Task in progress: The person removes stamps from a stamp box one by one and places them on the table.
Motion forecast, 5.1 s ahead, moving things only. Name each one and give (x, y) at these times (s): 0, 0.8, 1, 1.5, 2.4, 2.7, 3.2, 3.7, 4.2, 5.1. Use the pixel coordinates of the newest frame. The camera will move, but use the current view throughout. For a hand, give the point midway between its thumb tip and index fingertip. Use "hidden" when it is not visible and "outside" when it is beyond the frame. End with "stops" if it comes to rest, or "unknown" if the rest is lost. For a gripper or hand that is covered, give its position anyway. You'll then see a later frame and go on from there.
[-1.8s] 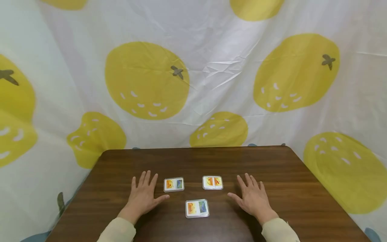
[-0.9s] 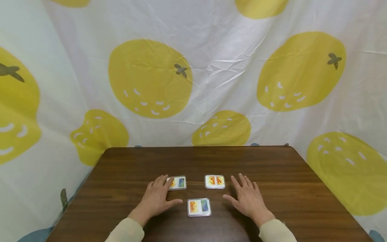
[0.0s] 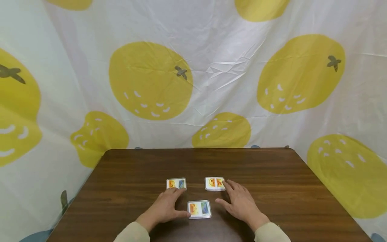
left hand: (190, 196) (193, 203) stops
right hand: (220, 186) (205, 197) (202, 199) (200, 203) stops

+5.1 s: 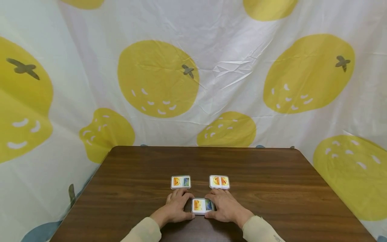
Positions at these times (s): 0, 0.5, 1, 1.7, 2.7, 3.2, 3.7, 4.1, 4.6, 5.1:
clear plastic stamp box lid: (204, 206) (203, 205) (204, 206) (204, 206) (204, 206) (204, 206) (204, 206) (205, 206) (208, 205) (216, 203)
right hand: (206, 201) (206, 201) (206, 201) (206, 202) (206, 202) (206, 202) (207, 201) (208, 201) (210, 200) (218, 198)

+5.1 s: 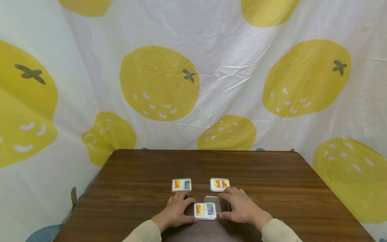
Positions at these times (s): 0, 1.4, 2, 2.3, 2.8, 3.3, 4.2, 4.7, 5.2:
clear plastic stamp box lid: (217, 205) (245, 207) (254, 210) stops
right hand: (219, 200) (245, 203) (253, 205) (255, 204) (254, 202) (254, 203) (223, 190) (216, 194) (213, 198)

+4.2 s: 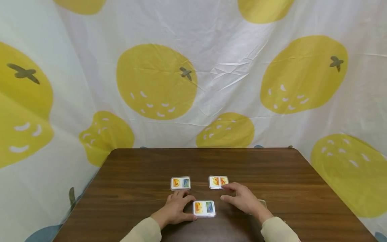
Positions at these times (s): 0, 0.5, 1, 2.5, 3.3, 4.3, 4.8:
right hand: (222, 188) (215, 192) (212, 196) (212, 198) (212, 197) stops

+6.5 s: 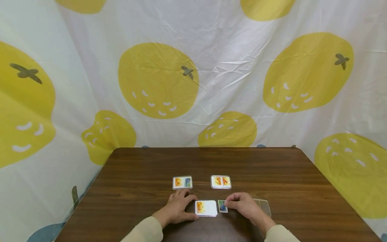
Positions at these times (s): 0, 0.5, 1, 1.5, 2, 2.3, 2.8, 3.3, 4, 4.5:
right hand: (225, 199) (226, 198) (227, 198) (226, 197) (224, 196) (220, 195) (215, 195) (209, 194) (206, 195) (206, 197)

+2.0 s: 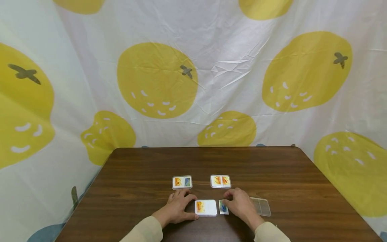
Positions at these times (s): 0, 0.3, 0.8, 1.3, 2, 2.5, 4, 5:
right hand: (224, 196) (220, 194) (214, 194) (209, 193) (205, 195) stops

